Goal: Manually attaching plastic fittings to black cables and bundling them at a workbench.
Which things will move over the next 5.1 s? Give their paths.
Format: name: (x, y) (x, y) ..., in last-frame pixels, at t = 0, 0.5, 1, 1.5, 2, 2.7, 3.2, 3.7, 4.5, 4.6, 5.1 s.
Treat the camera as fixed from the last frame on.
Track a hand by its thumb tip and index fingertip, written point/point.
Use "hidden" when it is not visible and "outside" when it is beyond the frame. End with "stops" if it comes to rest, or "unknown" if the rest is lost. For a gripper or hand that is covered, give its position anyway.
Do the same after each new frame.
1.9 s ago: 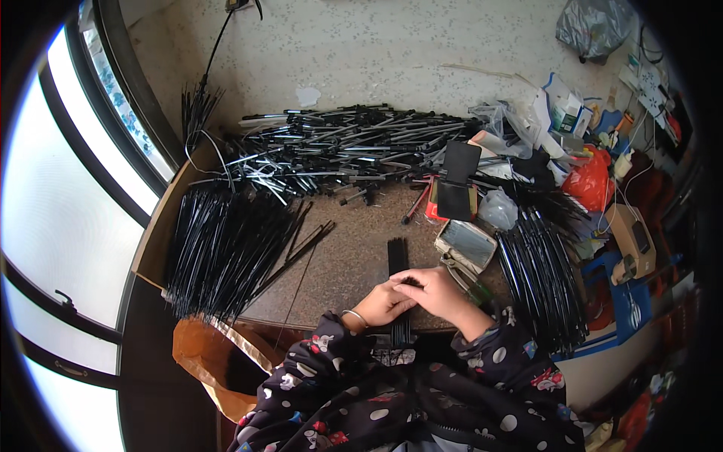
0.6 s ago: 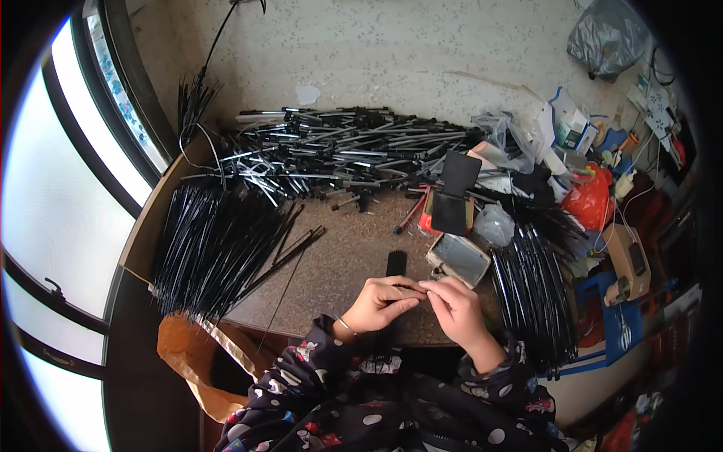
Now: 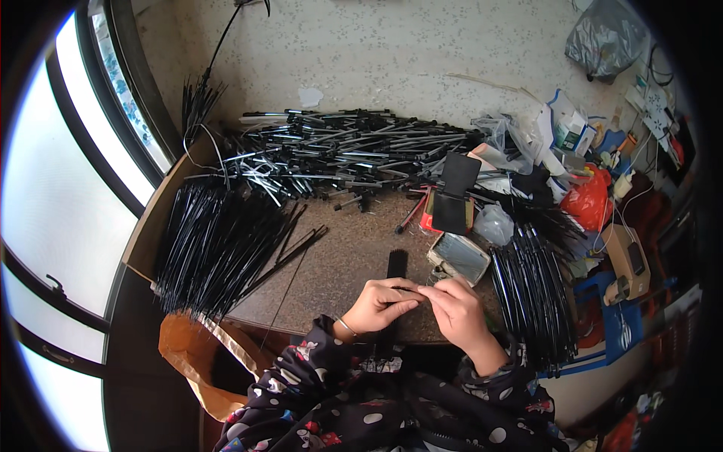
bundle of black umbrella ribs: (392, 307) (390, 311) (395, 336) (378, 347) (366, 363) (357, 373) (359, 372) (357, 372) (357, 370) (358, 368) (441, 287)
thin metal wire: (409, 292) (406, 313) (402, 336) (397, 359) (354, 403) (326, 430) (332, 429) (331, 426) (327, 417) (329, 416) hidden
left hand: (415, 305)/(421, 299) (403, 320)/(409, 310) (394, 396)/(431, 370) (392, 387)/(410, 338) (374, 391)/(387, 351) (367, 392)/(378, 357) (368, 393)/(379, 356) (367, 392)/(378, 355) (368, 392)/(380, 354) (369, 389)/(380, 352) (432, 314)/(434, 295)
right hand: (434, 297)/(427, 287) (405, 307)/(396, 294) (386, 307)/(378, 281) (415, 288)/(410, 284) (462, 264)/(463, 261) (411, 333)/(411, 327) (407, 329)/(406, 325) (431, 338)/(428, 333) (421, 322)/(416, 317) (415, 322)/(411, 317) (439, 314)/(429, 297)

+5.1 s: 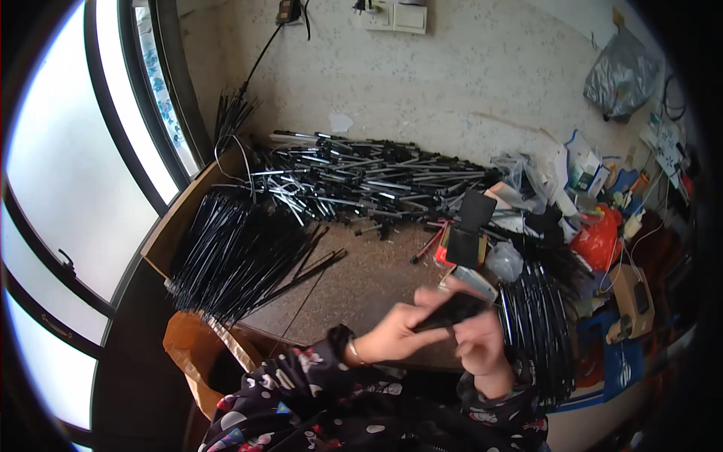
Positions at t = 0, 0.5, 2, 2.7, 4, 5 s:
bundle of black umbrella ribs: (450, 313) (503, 307) (473, 338) (434, 381) (463, 330) (446, 334)
umbrella shaft with black fittings: hidden hidden (397, 291) (403, 376) (447, 323) (447, 323)
left hand: (439, 338)/(442, 321) (323, 199)/(315, 184) (407, 256)/(404, 208) (412, 351)/(408, 316) (446, 310)/(458, 274) (451, 311)/(456, 276)
right hand: (447, 336)/(439, 320) (522, 315)/(489, 295) (490, 318)/(484, 296) (448, 345)/(440, 306) (473, 302)/(481, 254) (467, 301)/(472, 272)

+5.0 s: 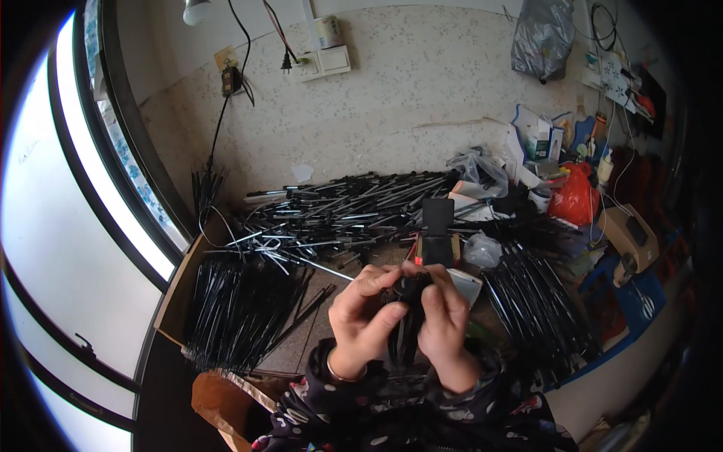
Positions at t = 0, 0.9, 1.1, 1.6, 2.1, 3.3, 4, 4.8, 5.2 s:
bundle of black umbrella ribs: (407, 325) (376, 347) (376, 363) (371, 363) (356, 360) (350, 353) (340, 346) stops
umbrella shaft with black fittings: (404, 316) (372, 334) (372, 347) (369, 355) (356, 352) (350, 344) (341, 337) stops
green-handled pliers: (479, 334) (479, 334) (479, 334) (479, 334) (458, 325) (411, 372) (413, 375) (418, 345) (403, 371)
thin metal wire: hidden (387, 316) (392, 330) (382, 358) (370, 359) (369, 354) (362, 344) hidden hidden
left hand: (402, 305)/(397, 276) (355, 335)/(383, 307) (389, 353)/(386, 327) (395, 364)/(384, 356) (389, 364)/(367, 356) (367, 361)/(359, 341) (361, 354)/(356, 329) (367, 364)/(361, 332) (384, 352)/(357, 340)
right hand: (419, 294)/(417, 269) (377, 339)/(385, 326) (379, 357)/(390, 343) (386, 355)/(395, 343) (471, 353)/(471, 330) (426, 396)/(422, 386) (434, 403)/(428, 383) (414, 390)/(412, 371) (413, 403)/(405, 397)

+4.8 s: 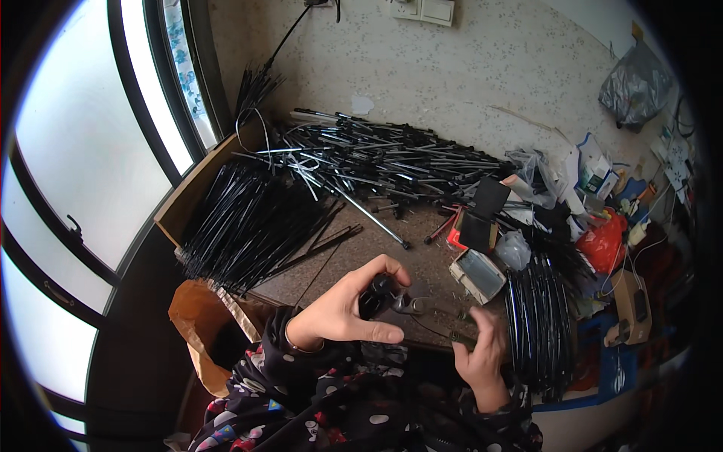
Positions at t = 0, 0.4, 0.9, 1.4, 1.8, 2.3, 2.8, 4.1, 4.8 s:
bundle of black umbrella ribs: (374, 303) (378, 299) (389, 308) (373, 312) (384, 303) (501, 293) (454, 276) (428, 280) (430, 278)
umbrella shaft with black fittings: (380, 293) (381, 290) (390, 297) (375, 300) (380, 297) (509, 290) (462, 264) (429, 261) (431, 256)
green-handled pliers: (443, 320) (419, 342) (426, 344) (465, 311) (469, 313) (508, 314) stops
thin metal wire: hidden hidden hidden hidden hidden hidden hidden (438, 280) (447, 266)
left hand: (402, 324)/(407, 286) (424, 317)/(398, 294) (431, 310)/(413, 280) (408, 313)/(405, 279) (367, 269)/(367, 243) (410, 345)/(436, 299) (454, 287)/(464, 253) (430, 273)/(419, 252) (441, 277)/(416, 218)
right hand: (421, 365)/(424, 344) (417, 378)/(410, 370) (410, 366)/(419, 358) (464, 329)/(481, 329) (462, 335)/(483, 323) (498, 293)/(505, 276) (458, 292)/(464, 278) (429, 287)/(443, 280) (438, 278)/(445, 261)

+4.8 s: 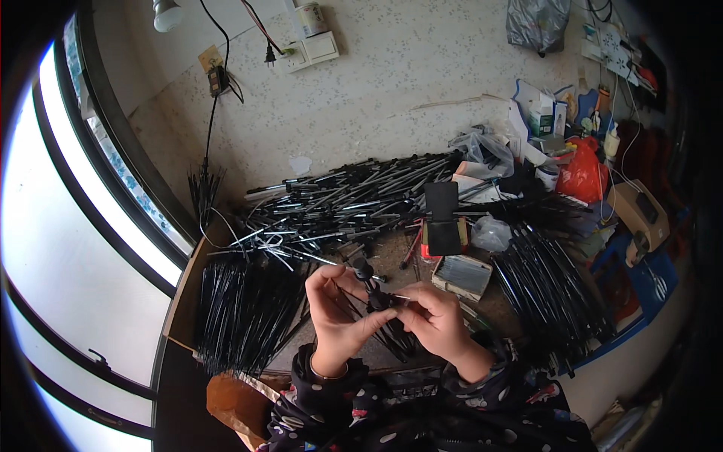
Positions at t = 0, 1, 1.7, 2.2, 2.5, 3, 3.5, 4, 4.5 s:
bundle of black umbrella ribs: (384, 316) (413, 327) (414, 344) (413, 342) (407, 323) (396, 337) (388, 333) (394, 338) (348, 336)
umbrella shaft with black fittings: (376, 297) (422, 303) (431, 320) (423, 331) (406, 303) (390, 323) (383, 327) (389, 330) (334, 333)
thin metal wire: (400, 297) hidden (423, 313) (417, 318) (413, 321) (407, 325) (401, 324) (403, 335) (346, 337)
left hand: (391, 313)/(344, 272) (412, 336)/(384, 321) (413, 329)/(410, 323) (408, 336)/(417, 311) (404, 322)/(404, 289) (392, 336)/(385, 304) (406, 347)/(404, 331) (410, 329)/(410, 308) (367, 320)/(361, 318)
right hand: (397, 311)/(395, 294) (424, 314)/(428, 288) (432, 326)/(441, 310) (421, 334)/(427, 327) (422, 313)/(427, 301) (401, 332)/(403, 319) (399, 334)/(410, 314) (404, 344)/(409, 331) (480, 345)/(481, 321)

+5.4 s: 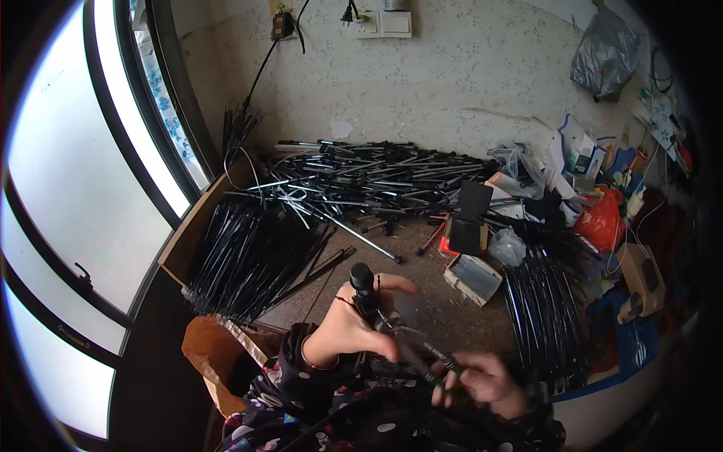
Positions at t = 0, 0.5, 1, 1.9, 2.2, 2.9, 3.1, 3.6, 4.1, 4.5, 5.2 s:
bundle of black umbrella ribs: (368, 307) (356, 302) (364, 298) (367, 292) (366, 295) (382, 294) (370, 304) (371, 305) (575, 254) (520, 271) (520, 271)
umbrella shaft with black fittings: (366, 298) (364, 285) (379, 288) (379, 283) (385, 290) (383, 290) (358, 289) (396, 294) (544, 303) hidden hidden
green-handled pliers: (424, 353) (424, 350) (425, 359) (425, 338) (424, 347) (434, 343) (437, 300) (450, 315) (452, 305) stops
white plastic strap: (294, 198) (294, 198) (294, 198) (294, 198) (294, 198) (294, 198) (294, 198) (294, 198) (294, 198) (305, 201) (390, 267)
left hand: (407, 357)/(405, 277) (392, 310)/(393, 285) (409, 335)/(398, 301) (412, 332)/(395, 300) (419, 320)/(398, 300) (415, 301)/(408, 277) (372, 271)/(374, 251) (374, 249)/(392, 244) (403, 267)/(398, 247) (329, 210)/(320, 204) (453, 318)/(452, 313)
right hand: (455, 390)/(438, 373) (437, 384)/(429, 360) (439, 386)/(431, 369) (439, 353)/(442, 335) (423, 379)/(412, 365) (425, 356)/(433, 349) (438, 326)/(454, 322) (443, 337)/(465, 321) (528, 338)/(547, 317) (519, 339)/(537, 319) (473, 327)/(454, 327)

